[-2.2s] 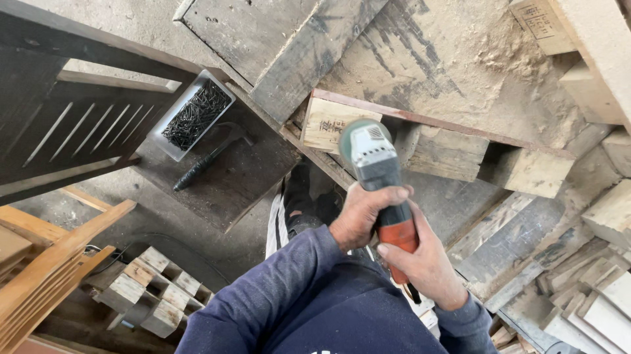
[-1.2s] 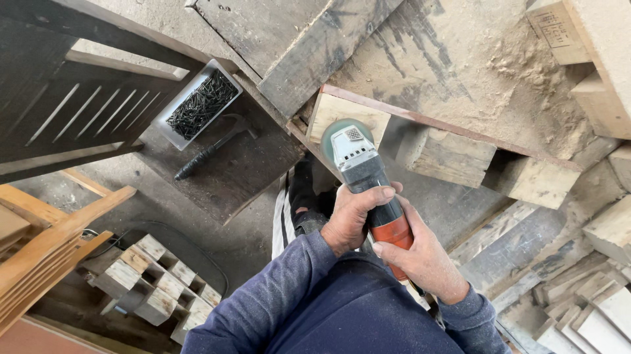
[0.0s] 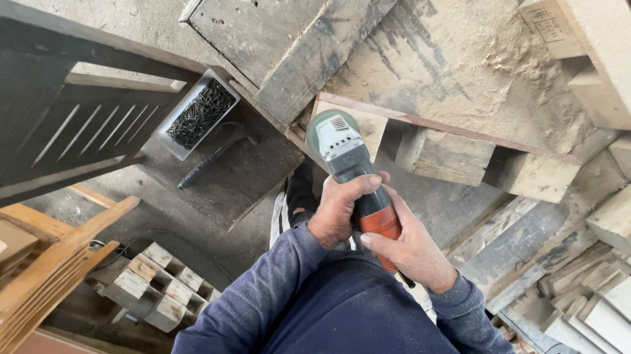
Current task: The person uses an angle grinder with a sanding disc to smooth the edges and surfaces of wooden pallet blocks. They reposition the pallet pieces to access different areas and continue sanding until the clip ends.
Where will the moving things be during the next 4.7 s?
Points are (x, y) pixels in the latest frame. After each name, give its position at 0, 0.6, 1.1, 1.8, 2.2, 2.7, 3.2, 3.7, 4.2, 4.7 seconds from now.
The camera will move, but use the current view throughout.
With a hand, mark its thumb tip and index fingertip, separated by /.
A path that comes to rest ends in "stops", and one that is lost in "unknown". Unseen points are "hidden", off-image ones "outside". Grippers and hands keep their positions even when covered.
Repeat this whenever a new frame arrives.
orange and grey angle grinder: (359, 182) (381, 186) (421, 197) (356, 166) (396, 173) (397, 172) (391, 192) (371, 215) (372, 223) (360, 216)
left hand: (372, 180)/(377, 172) (398, 187)/(396, 175) (439, 206)/(438, 196) (365, 159)/(371, 152) (412, 172)/(413, 165) (414, 179)/(416, 173) (412, 192)/(409, 181) (388, 212)/(387, 199) (388, 224)/(389, 214) (376, 221)/(376, 208)
right hand: (365, 239)/(374, 187) (386, 241)/(397, 196) (412, 254)/(431, 213) (361, 220)/(372, 167) (395, 226)/(411, 183) (397, 233)/(412, 191) (391, 245)/(402, 201) (377, 268)/(388, 213) (377, 279)/(387, 224) (371, 275)/(380, 218)

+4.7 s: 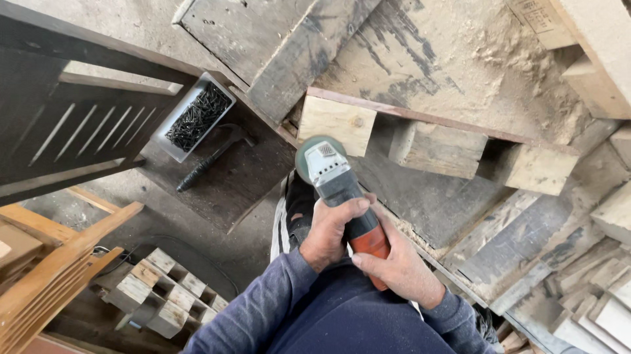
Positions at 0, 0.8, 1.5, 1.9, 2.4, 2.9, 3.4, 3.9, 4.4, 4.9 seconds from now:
orange and grey angle grinder: (347, 205) (395, 175) (423, 172) (442, 176) (450, 169) (495, 183) (490, 187) (487, 179) (518, 191) (512, 188)
left hand: (361, 208)/(363, 196) (414, 177)/(413, 173) (442, 172)/(442, 169) (463, 176)/(462, 175) (467, 165)/(467, 168) (517, 183)/(513, 180) (510, 188)/(506, 185) (506, 180)/(500, 178) (543, 195)/(535, 194) (539, 190)/(523, 185)
right hand: (358, 262)/(368, 207) (390, 229)/(405, 188) (414, 223)/(434, 188) (426, 223)/(449, 193) (443, 221)/(463, 180) (492, 233)/(504, 197) (481, 238)/(497, 200) (481, 232)/(497, 191) (508, 240)/(523, 210) (507, 239)/(520, 204)

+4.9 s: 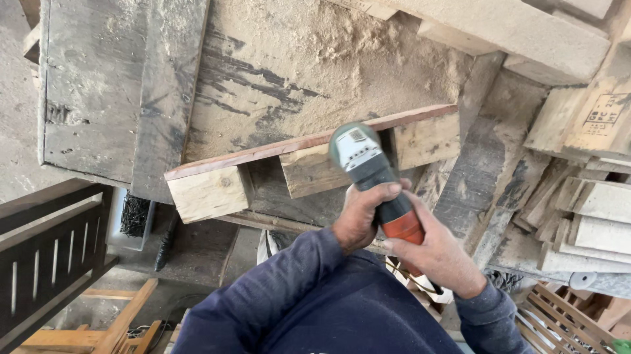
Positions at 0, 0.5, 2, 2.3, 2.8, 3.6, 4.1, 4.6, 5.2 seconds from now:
orange and grey angle grinder: (382, 189) (382, 187) (349, 219) (347, 209) (345, 226) (326, 234) (334, 246) (329, 235) (344, 250)
left hand: (395, 189)/(395, 177) (394, 190)/(396, 177) (362, 207)/(363, 197) (358, 202)/(359, 192) (357, 228)/(357, 219) (338, 236)/(338, 222) (343, 238)/(343, 226) (343, 243)/(344, 231) (355, 257)/(355, 242)
right hand: (393, 244)/(403, 193) (389, 242)/(402, 191) (358, 263)/(368, 210) (357, 259)/(362, 211) (359, 280)/(366, 228) (344, 287)/(346, 233) (346, 289)/(350, 237) (347, 292)/(350, 239) (359, 302)/(363, 249)

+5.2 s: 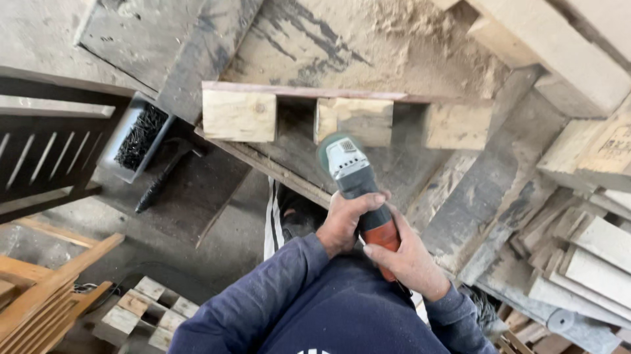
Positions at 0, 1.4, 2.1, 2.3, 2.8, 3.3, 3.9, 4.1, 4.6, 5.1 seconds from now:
orange and grey angle grinder: (364, 200) (394, 206) (359, 184) (368, 182) (404, 191) (367, 169) (402, 181) (414, 182) (358, 170) (408, 176)
left hand: (377, 203)/(376, 195) (411, 212)/(409, 200) (376, 187)/(377, 176) (380, 186)/(382, 176) (422, 194)/(421, 186) (381, 172)/(383, 164) (418, 182)/(419, 175) (430, 186)/(432, 180) (372, 169)/(372, 163) (424, 178)/(423, 172)
right hand: (367, 253)/(380, 208) (391, 255)/(410, 214) (364, 241)/(378, 195) (367, 236)/(387, 188) (399, 241)/(421, 204) (367, 224)/(384, 178) (396, 229)/(419, 192) (406, 232)/(430, 196) (363, 224)/(377, 181) (401, 226)/(422, 189)

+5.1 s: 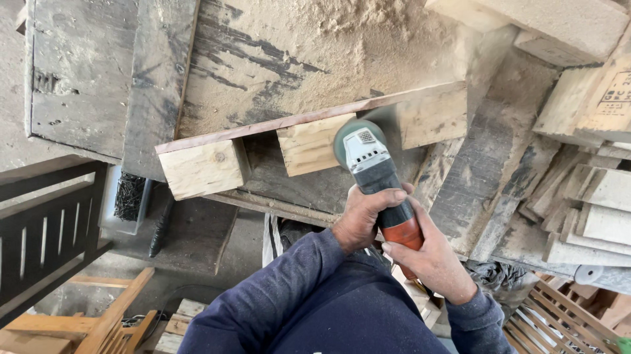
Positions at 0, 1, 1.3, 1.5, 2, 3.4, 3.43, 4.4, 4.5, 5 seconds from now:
orange and grey angle grinder: (384, 191) (381, 208) (383, 176) (381, 205) (384, 189) (321, 184) (320, 180) (337, 191) (340, 194) (340, 196)
left hand: (398, 195)/(398, 183) (398, 211)/(397, 202) (400, 184)/(399, 179) (403, 200)/(396, 190) (403, 205)/(401, 200) (336, 185)/(338, 179) (335, 185)/(339, 179) (343, 185)/(343, 181) (349, 192)/(350, 186) (351, 199)/(354, 186)
right hand: (386, 246)/(402, 197) (384, 263)/(401, 216) (383, 239)/(395, 197) (384, 251)/(396, 209) (387, 258)/(396, 218) (337, 242)/(343, 197) (336, 242)/(342, 197) (351, 244)/(358, 203) (357, 249)/(365, 205) (350, 252)/(362, 203)

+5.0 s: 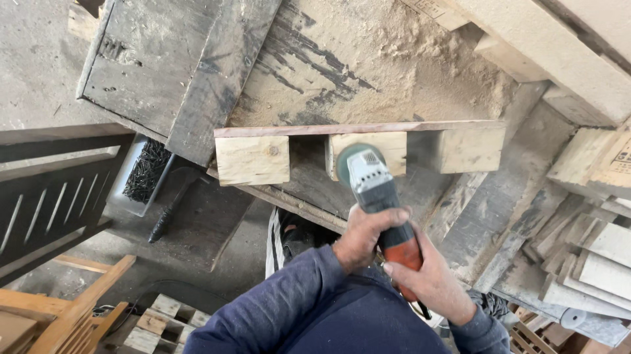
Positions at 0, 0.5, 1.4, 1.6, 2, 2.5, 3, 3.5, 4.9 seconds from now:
orange and grey angle grinder: (385, 211) (386, 209) (391, 242) (401, 241) (423, 231) (432, 229) (376, 221) (407, 225) (420, 237)
left hand: (401, 215)/(400, 204) (403, 216)/(400, 207) (409, 251)/(403, 235) (421, 250)/(413, 232) (445, 242)/(438, 227) (453, 241)/(448, 227) (391, 228)/(390, 211) (424, 235)/(424, 222) (445, 241)/(439, 232)
right hand: (388, 267)/(400, 221) (385, 265)/(398, 223) (393, 295)/(407, 244) (402, 292)/(417, 243) (424, 283)/(436, 236) (421, 282)/(440, 240) (376, 278)/(393, 226) (402, 277)/(421, 235) (415, 288)/(429, 243)

